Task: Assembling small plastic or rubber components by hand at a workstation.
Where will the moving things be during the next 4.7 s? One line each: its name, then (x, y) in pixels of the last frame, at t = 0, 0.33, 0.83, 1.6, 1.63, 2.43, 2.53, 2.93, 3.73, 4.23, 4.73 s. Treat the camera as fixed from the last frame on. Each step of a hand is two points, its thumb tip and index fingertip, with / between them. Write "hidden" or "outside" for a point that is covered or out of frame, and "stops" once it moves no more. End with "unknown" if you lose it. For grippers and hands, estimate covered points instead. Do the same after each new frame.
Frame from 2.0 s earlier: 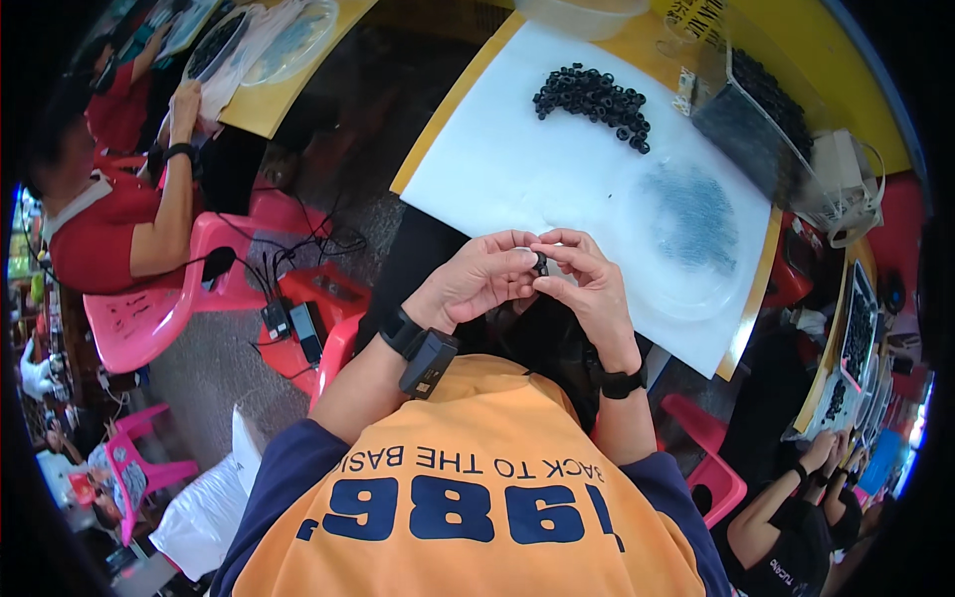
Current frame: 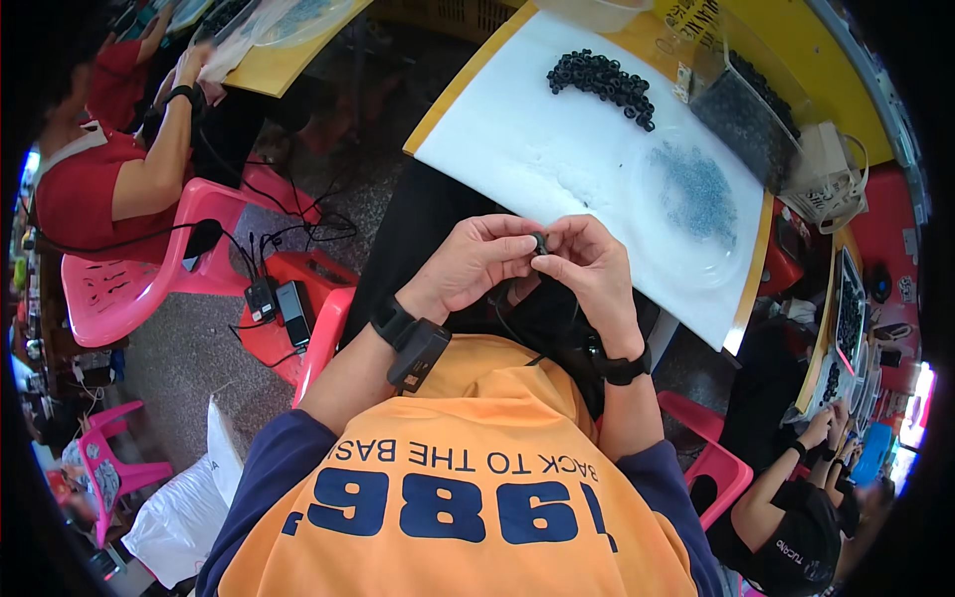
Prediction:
black plastic ring cap: hidden hidden hidden hidden hidden hidden hidden hidden (532, 232) (522, 238) (495, 226)
left hand: (526, 238)/(538, 221) (530, 248)/(542, 220) (541, 253)/(549, 208) (578, 268)/(576, 247) (577, 267)/(576, 246) (423, 163)/(471, 164) (419, 164)/(458, 166) (395, 152)/(427, 153) (516, 215)/(536, 224) (508, 232)/(519, 225) (478, 222)/(492, 210)
right hand: (542, 256)/(542, 240) (537, 270)/(529, 241) (543, 256)/(537, 228) (547, 251)/(541, 232) (547, 251)/(541, 232) (789, 89)/(762, 84) (701, 95)/(695, 93) (650, 133)/(652, 123) (542, 251)/(545, 227) (695, 245)/(696, 239) (697, 245)/(702, 249)

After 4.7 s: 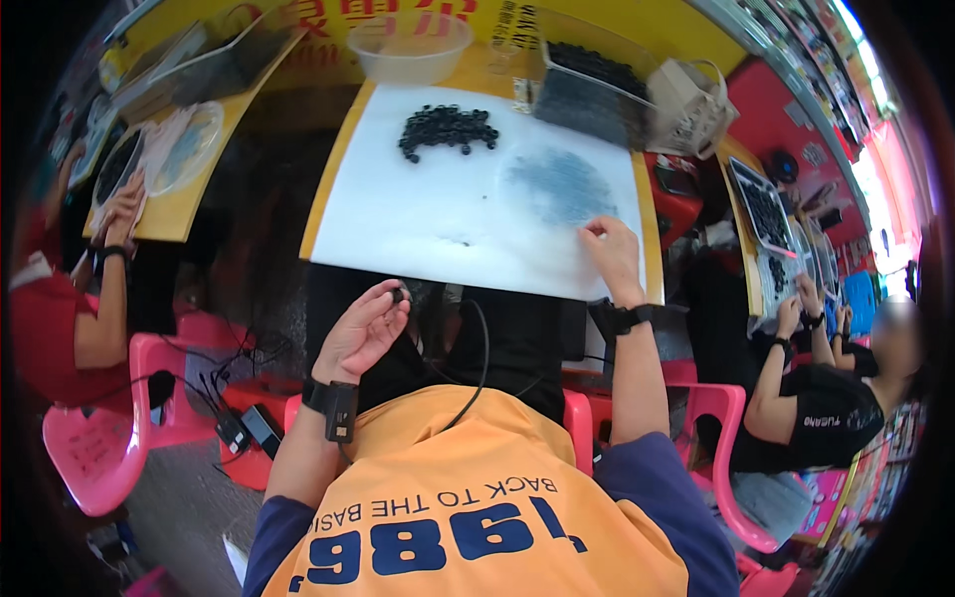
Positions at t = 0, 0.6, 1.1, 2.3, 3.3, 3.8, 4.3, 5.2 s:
small black plastic insert: hidden hidden hidden hidden hidden hidden (428, 203) (410, 286)
left hand: (383, 296)/(391, 282) (385, 296)/(397, 286) (393, 301)/(404, 289) (405, 299)/(410, 284) (392, 292)/(397, 276) stops
right hand: (585, 231)/(591, 232) (583, 230)/(586, 222) (589, 226)/(589, 216) (421, 296)/(414, 286) (422, 158)/(423, 149) (420, 156)/(423, 148) (432, 204)/(425, 199) (418, 291)/(415, 278)

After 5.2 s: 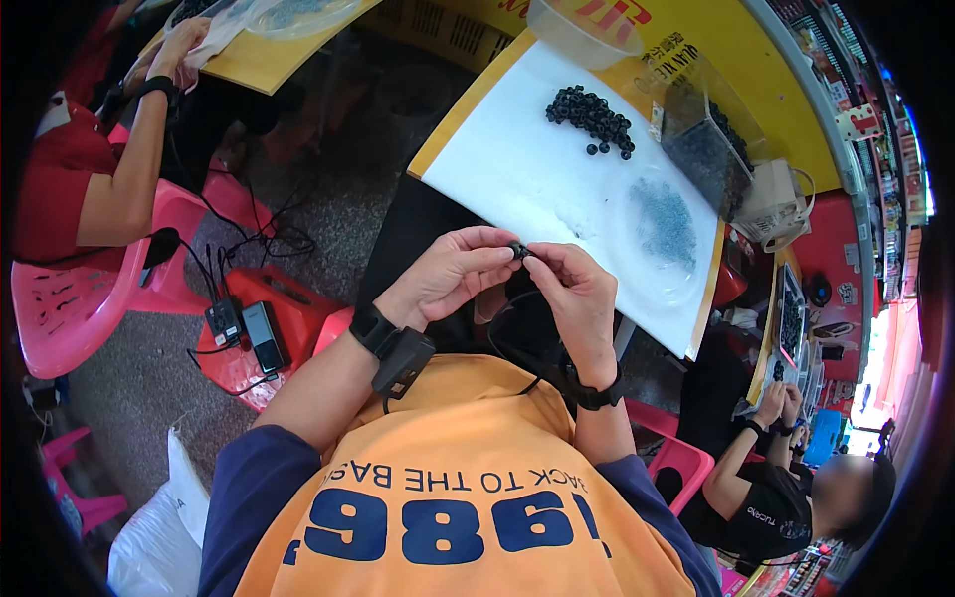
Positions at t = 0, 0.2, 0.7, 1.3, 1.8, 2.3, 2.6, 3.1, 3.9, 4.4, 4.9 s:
black plastic ring cap: (516, 249) (516, 248) (519, 262) (520, 275) (523, 278) (500, 273) (489, 264) hidden hidden hidden hidden
black plastic ring cap: hidden hidden hidden hidden hidden hidden hidden hidden (548, 182) (502, 250) (505, 256)
left hand: (500, 251)/(510, 238) (503, 250)/(514, 238) (505, 257)/(517, 246) (511, 270)/(520, 257) (512, 275)/(525, 258) (535, 304)/(541, 274) (525, 283)/(527, 270) (477, 196)/(522, 209) (482, 203)/(509, 216) (494, 243)/(503, 241) (495, 253)/(506, 243)
right hand: (533, 263)/(534, 248) (529, 264)/(530, 250) (523, 272)/(524, 243) (517, 288)/(514, 261) (518, 292)/(515, 262) (501, 284)/(496, 258) (493, 275)/(485, 256) (657, 175)/(651, 148) (549, 191)/(547, 180) (602, 257)/(603, 245) (662, 269)/(663, 260)

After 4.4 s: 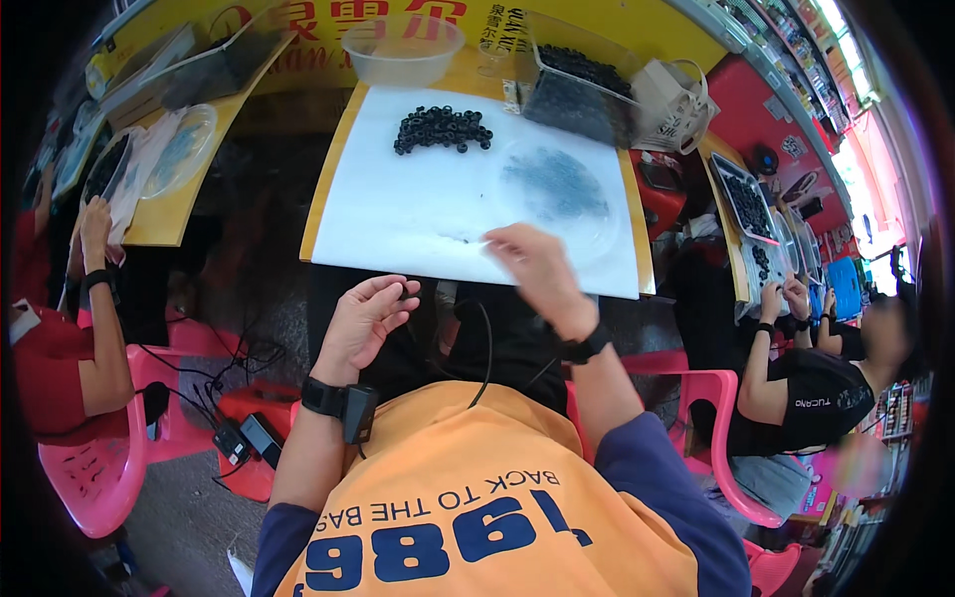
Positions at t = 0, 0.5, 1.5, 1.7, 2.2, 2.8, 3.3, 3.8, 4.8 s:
black plastic ring cap: (404, 288) (409, 292) (414, 297) (405, 291) (399, 272) (398, 269) (402, 269) (405, 273) (419, 290)
small black plastic insert: hidden hidden hidden hidden (420, 155) (427, 233) (412, 269) (408, 276) hidden
left hand: (394, 286)/(403, 280) (398, 294)/(406, 281) (402, 300)/(418, 287) (389, 292)/(405, 278) (385, 274)/(399, 260) (385, 272)/(394, 261) (387, 274)/(396, 260) (390, 276)/(398, 265) (404, 287)/(411, 270)
right hand: (493, 251)/(490, 239) (577, 229)/(574, 220) (418, 303)/(414, 280) (395, 253)/(385, 242) (422, 160)/(416, 152) (436, 235)/(425, 227) (419, 269)/(413, 259) (415, 281)/(413, 270) (421, 305)/(404, 276)

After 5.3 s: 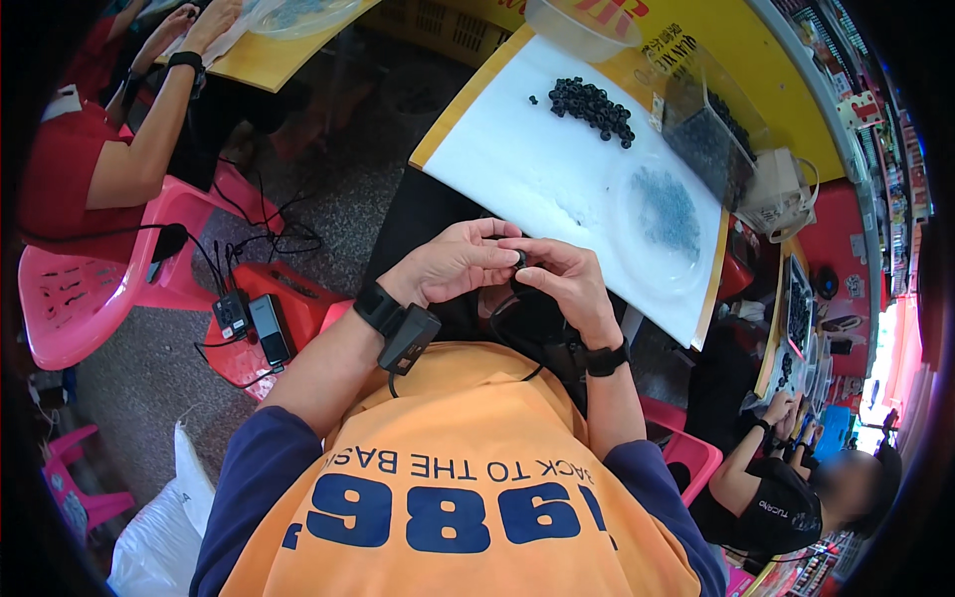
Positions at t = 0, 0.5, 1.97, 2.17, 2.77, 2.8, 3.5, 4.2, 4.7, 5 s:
black plastic ring cap: (519, 260) (524, 259) (525, 225) (522, 229) (540, 225) (541, 225) (558, 222) (560, 211) (561, 201) (543, 231)
left hand: (512, 251)/(519, 236) (515, 254)/(524, 243) (504, 209)/(519, 213) (507, 219)/(516, 223) (563, 214)/(562, 206) (561, 216)/(560, 208) (558, 229)/(560, 217) (552, 236)/(553, 227) (554, 197)/(547, 214) (534, 223)/(527, 241)
right hand: (521, 270)/(510, 246) (527, 267)/(515, 246) (516, 243)/(512, 216) (518, 245)/(520, 214) (565, 222)/(570, 201) (564, 223)/(570, 203) (558, 144)/(553, 127) (545, 162)/(517, 151) (570, 220)/(567, 189) (536, 242)/(540, 221)

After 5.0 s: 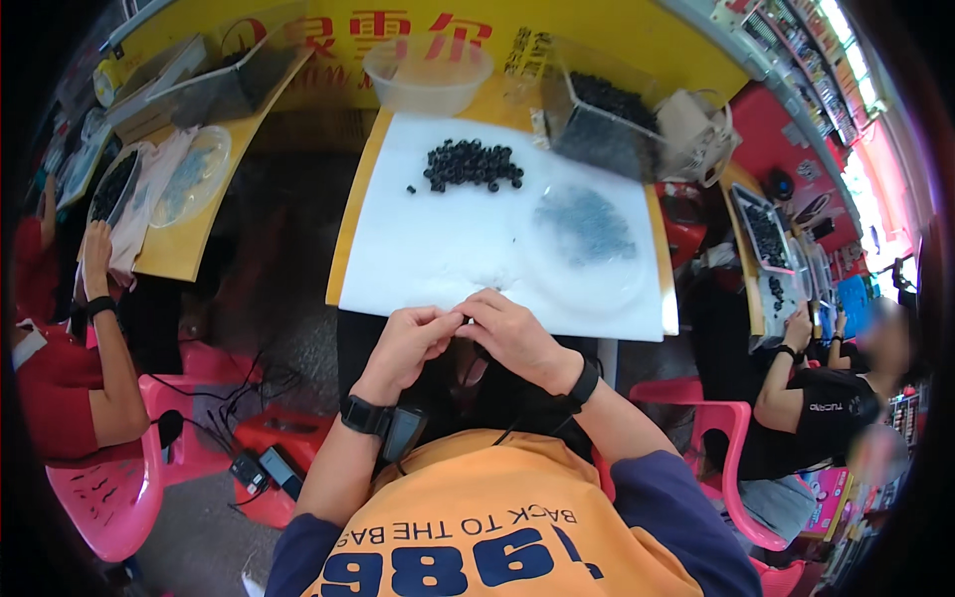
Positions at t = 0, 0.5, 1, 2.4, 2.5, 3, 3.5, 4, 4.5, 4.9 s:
black plastic ring cap: hidden hidden hidden (442, 298) (443, 298) (460, 305) (469, 315) (424, 275) (438, 275) (454, 290)
small black plastic insert: hidden hidden hidden hidden hidden hidden hidden hidden (465, 261) (469, 292)
left hand: (455, 314)/(457, 331) (435, 284)/(445, 305) (428, 283)/(433, 290) (430, 296)/(442, 290) (432, 296)/(443, 290) (448, 308)/(461, 293) (456, 320)/(470, 306) (412, 280)/(425, 271) (421, 279)/(433, 268) (439, 292)/(449, 281)
right hand: (463, 332)/(458, 311) (564, 111)/(560, 114) (444, 183)/(437, 183) (599, 266)/(599, 260) (597, 267)/(597, 261) (501, 310)/(493, 300) (475, 328)/(478, 315) (461, 215)/(459, 207) (468, 260)/(462, 251) (477, 295)/(469, 285)

